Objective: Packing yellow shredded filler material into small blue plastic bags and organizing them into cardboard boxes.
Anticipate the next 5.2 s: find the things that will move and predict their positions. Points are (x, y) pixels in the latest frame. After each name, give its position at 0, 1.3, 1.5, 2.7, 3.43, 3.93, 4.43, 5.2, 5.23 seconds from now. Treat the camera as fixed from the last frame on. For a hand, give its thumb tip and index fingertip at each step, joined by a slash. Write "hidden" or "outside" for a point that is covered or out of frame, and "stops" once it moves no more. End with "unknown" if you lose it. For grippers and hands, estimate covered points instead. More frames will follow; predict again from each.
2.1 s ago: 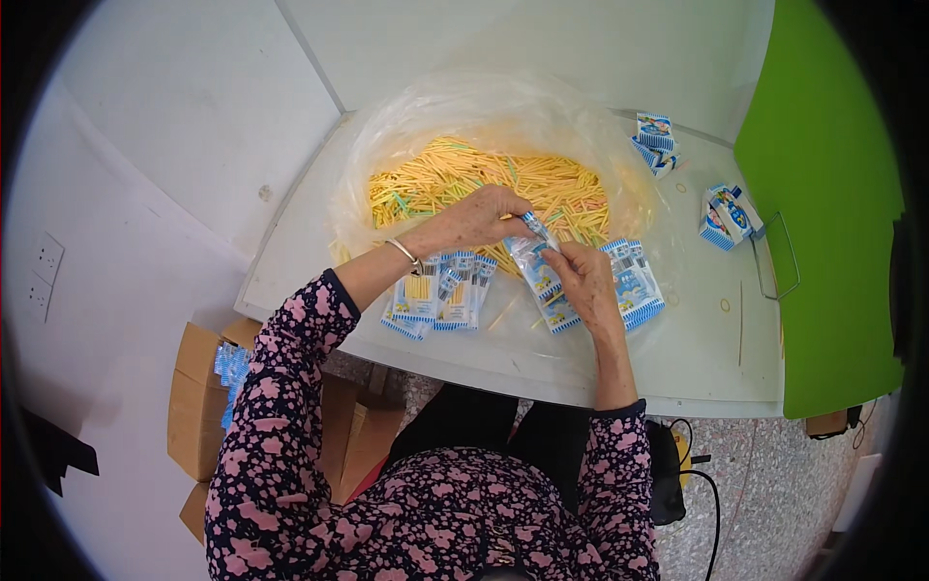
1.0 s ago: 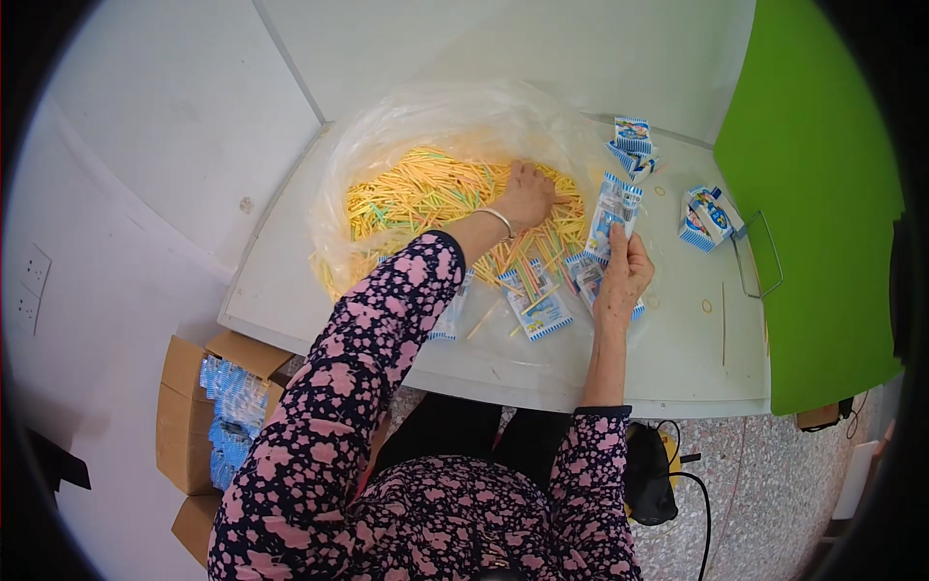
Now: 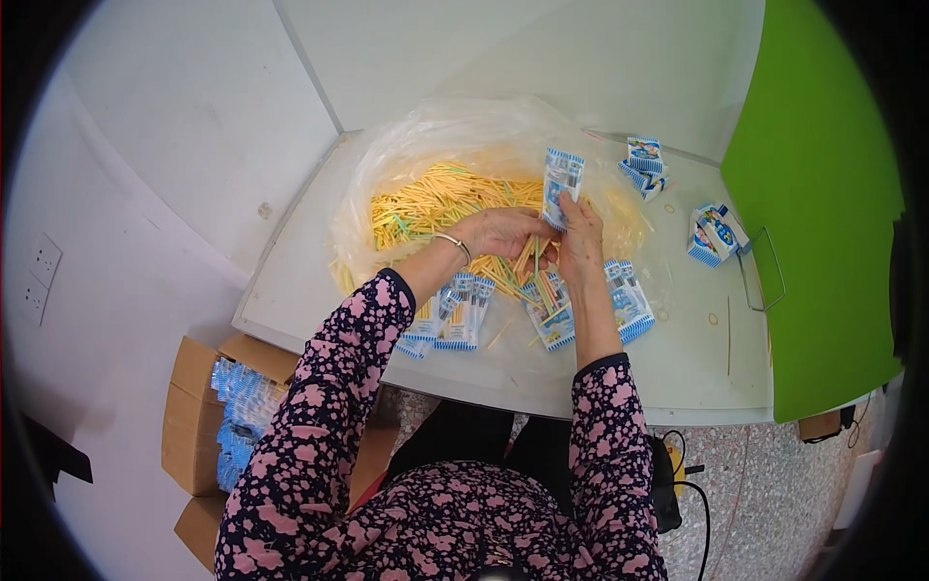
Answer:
small blue plastic bag: (562, 186) (558, 274) (562, 275) (567, 265) (562, 268) (423, 288) stops
small blue plastic bag: (552, 311) (552, 311) (552, 311) (552, 311) (552, 311) (552, 311) (562, 317) (584, 282) (583, 282)
bunch of yellow sticks: (531, 253) (528, 188) (539, 197) (562, 271) (555, 276) (413, 294) (413, 294) hidden hidden
left hand: (558, 234)/(560, 248) (544, 176)/(559, 196) (555, 193)/(568, 213) (559, 219)/(567, 224) (570, 259)/(572, 230) (437, 268)/(441, 251) (547, 311)/(554, 297) (579, 253)/(575, 248) (577, 254)/(572, 250)
right hand: (563, 192)/(554, 191) (568, 282)/(559, 284) (568, 282)/(560, 285) (571, 270)/(561, 265) (558, 285)/(552, 276) (573, 307)/(587, 295) (573, 316)/(583, 303) (596, 272)/(600, 276) (595, 275)/(599, 281)

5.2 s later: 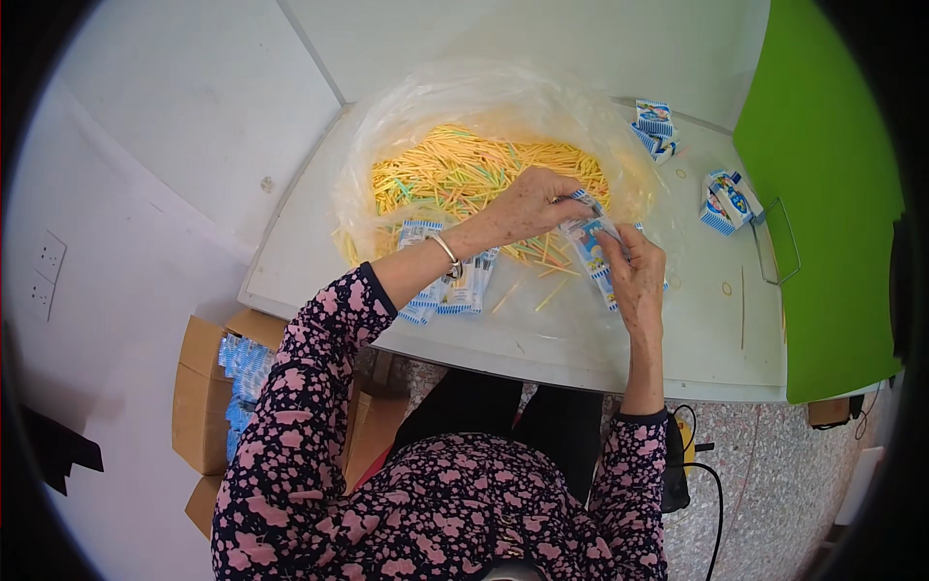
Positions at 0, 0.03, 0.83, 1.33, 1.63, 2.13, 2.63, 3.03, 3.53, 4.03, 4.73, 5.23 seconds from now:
small blue plastic bag: (589, 241) (588, 241) (576, 326) (567, 329) (560, 330) (556, 340) (558, 337) (560, 339) (559, 338) (564, 332) (593, 192) (585, 182)
bunch of yellow sticks: hidden hidden hidden hidden hidden hidden hidden hidden (555, 231) (532, 155) (543, 188) (523, 169)
left hand: (585, 214)/(581, 210) (584, 215)/(578, 211) (558, 291)/(565, 241) (550, 257)/(551, 217) (551, 269)/(556, 231) (521, 212)/(529, 169) (503, 225)/(540, 199) (513, 226)/(559, 198) (535, 228)/(554, 212) (539, 176)/(535, 169) (565, 190)/(571, 188) (550, 179)/(560, 178)
right hand: (604, 234)/(608, 239) (602, 237)/(607, 244) (592, 324)/(596, 334) (582, 329)/(586, 332) (575, 327)/(579, 321) (571, 336)/(582, 339) (571, 335)/(580, 337) (572, 336)/(581, 339) (571, 335)/(583, 338) (575, 323)/(581, 329) (589, 201)/(580, 189) (590, 187)/(589, 181)

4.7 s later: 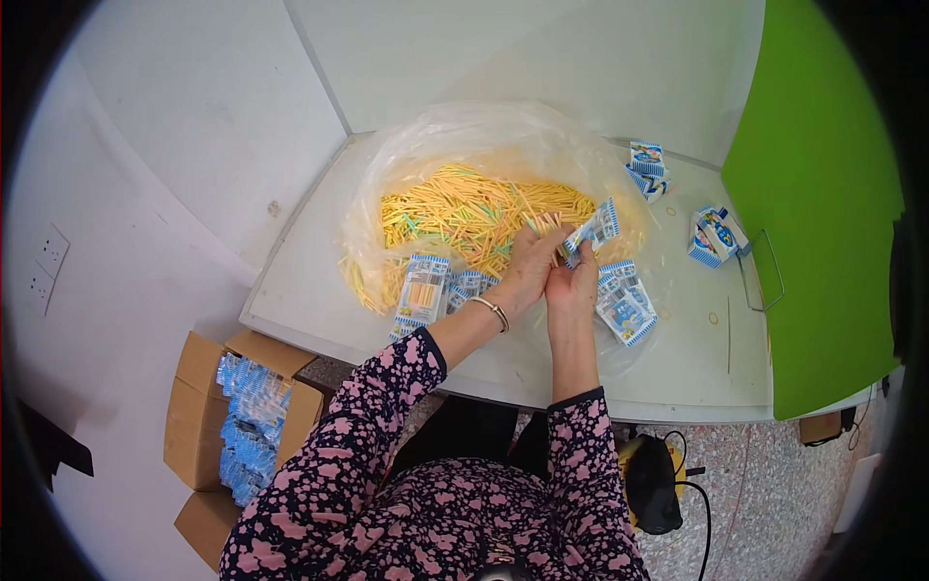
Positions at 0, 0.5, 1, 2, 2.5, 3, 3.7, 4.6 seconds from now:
small blue plastic bag: (591, 232) (585, 223) (567, 266) (557, 287) (540, 279) (534, 267) (552, 286) (561, 291)
bunch of yellow sticks: (544, 228) (526, 209) (515, 203) (541, 225) (528, 226) (522, 215) (527, 220) (536, 227)
left hand: (565, 229)/(571, 228) (551, 219)/(560, 218) (529, 187)/(539, 199) (552, 195)/(562, 222) (520, 196)/(532, 207) (516, 185)/(524, 196) (535, 189)/(552, 215) (548, 200)/(561, 227)
right hand: (586, 240)/(577, 228) (588, 228)/(587, 222) (572, 273)/(567, 267) (566, 293)/(557, 290) (548, 277)/(535, 273) (544, 267)/(539, 277) (563, 282)/(555, 291) (570, 285)/(561, 290)

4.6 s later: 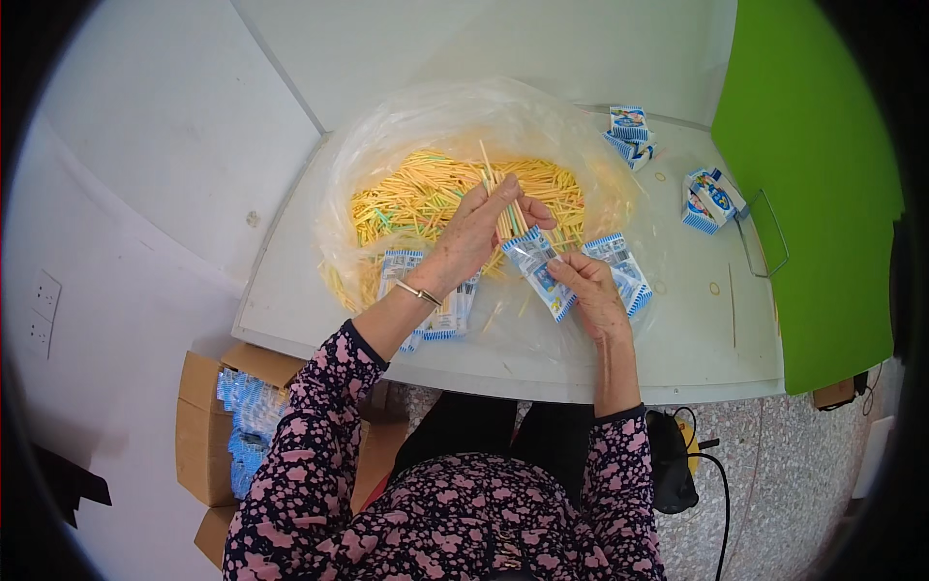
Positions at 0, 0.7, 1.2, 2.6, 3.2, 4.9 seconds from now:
small blue plastic bag: (541, 273) (541, 264) (539, 259) (540, 253) (507, 247) (446, 302)
bunch of yellow sticks: (504, 208) (511, 204) (519, 215) (540, 263) (509, 261) hidden
left hand: (513, 178)/(532, 205) (529, 191)/(545, 213) (519, 169)/(534, 178) (547, 240)/(555, 211) (504, 241)/(510, 212) (459, 321)/(434, 281)
right hand: (549, 266)/(542, 272) (549, 258)/(541, 261) (551, 253)/(544, 256) (541, 267)/(534, 256) (536, 275)/(531, 263) (470, 296)/(466, 279)

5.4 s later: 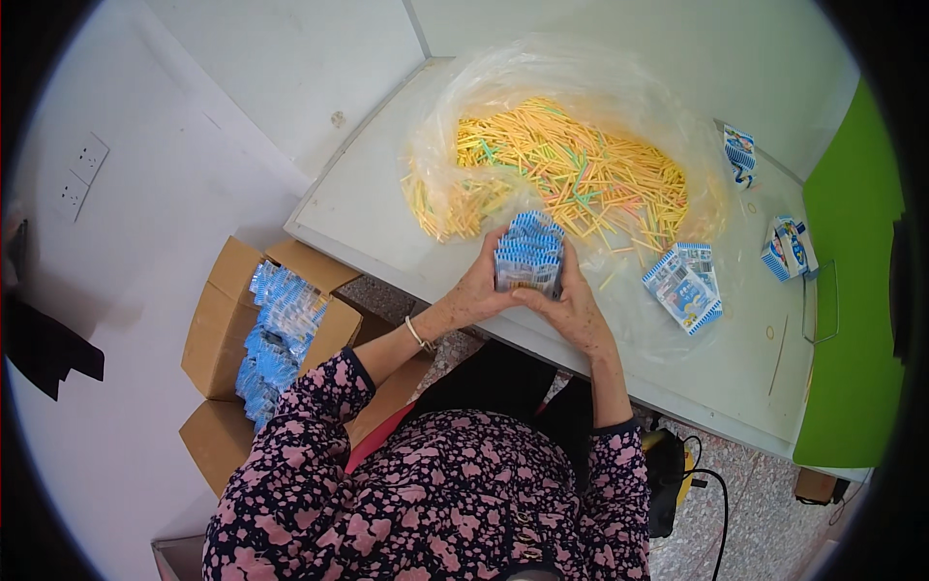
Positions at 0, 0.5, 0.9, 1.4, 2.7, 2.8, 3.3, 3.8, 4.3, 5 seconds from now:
small blue plastic bag: (682, 292) (682, 292) (682, 292) (682, 292) (682, 292) (682, 292) (682, 292) (682, 292) (667, 279) (654, 257)
stack of filled blue bags: (528, 254) (533, 244) (250, 249) (308, 304) (318, 307) (320, 306) hidden hidden hidden hidden
left hand: (532, 295)/(517, 225) (534, 285)/(524, 219) (286, 270)/(276, 246) (330, 313)/(313, 304) (327, 328)/(292, 302) (327, 327)/(294, 300) (317, 270)/(304, 234) (657, 292)/(660, 254) (657, 254)/(663, 236) (625, 248)/(618, 240)
right hand: (521, 287)/(554, 231) (527, 281)/(554, 226) (618, 251)/(633, 220) (677, 260)/(683, 238) (709, 273)/(720, 254) (701, 271)/(712, 252) outside (751, 529)/(684, 503) (682, 286)/(696, 280) (690, 282)/(692, 271)

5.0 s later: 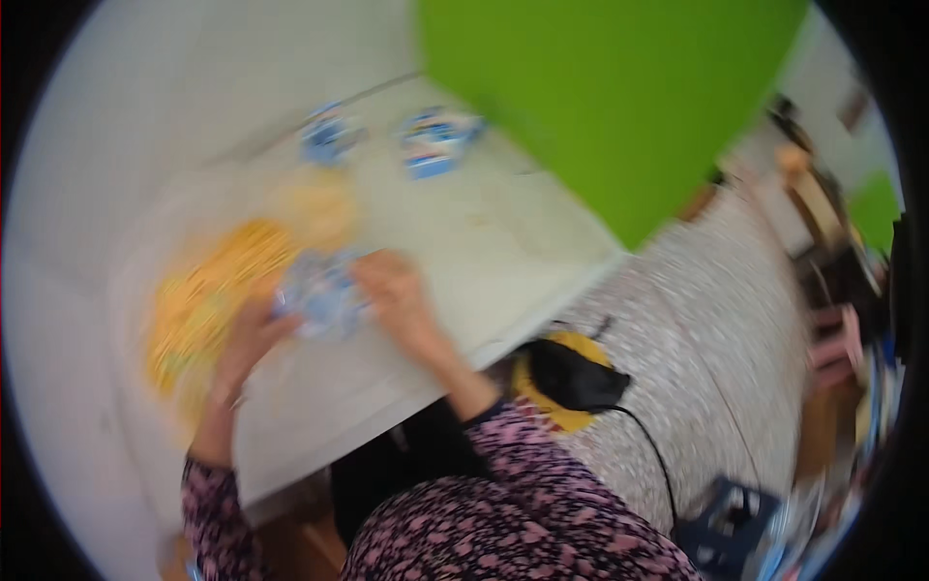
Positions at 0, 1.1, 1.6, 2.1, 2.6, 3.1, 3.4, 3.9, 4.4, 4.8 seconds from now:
small blue plastic bag: (319, 298) (274, 327) (320, 343) (322, 349) (327, 343) (340, 265) (346, 259) (345, 257) (284, 245) (278, 242)
bunch of yellow sticks: hidden hidden hidden hidden hidden hidden hidden hidden (206, 276) (234, 287)
left hand: (292, 323)/(287, 320) (247, 303)/(250, 303) (288, 325)/(288, 320) (290, 317)/(290, 316) (294, 332)/(293, 322) (257, 260)/(251, 256) (274, 262)/(267, 248) (265, 252)/(260, 245) (202, 257)/(216, 258) (218, 263)/(233, 261)
right hand: (355, 283)/(348, 274) (284, 320)/(296, 319) (319, 339)/(327, 331) (324, 334)/(329, 328) (327, 333)/(339, 332) (349, 281)/(348, 299) (354, 271)/(352, 291) (355, 268)/(353, 289) (289, 264)/(277, 264) (275, 254)/(256, 253)

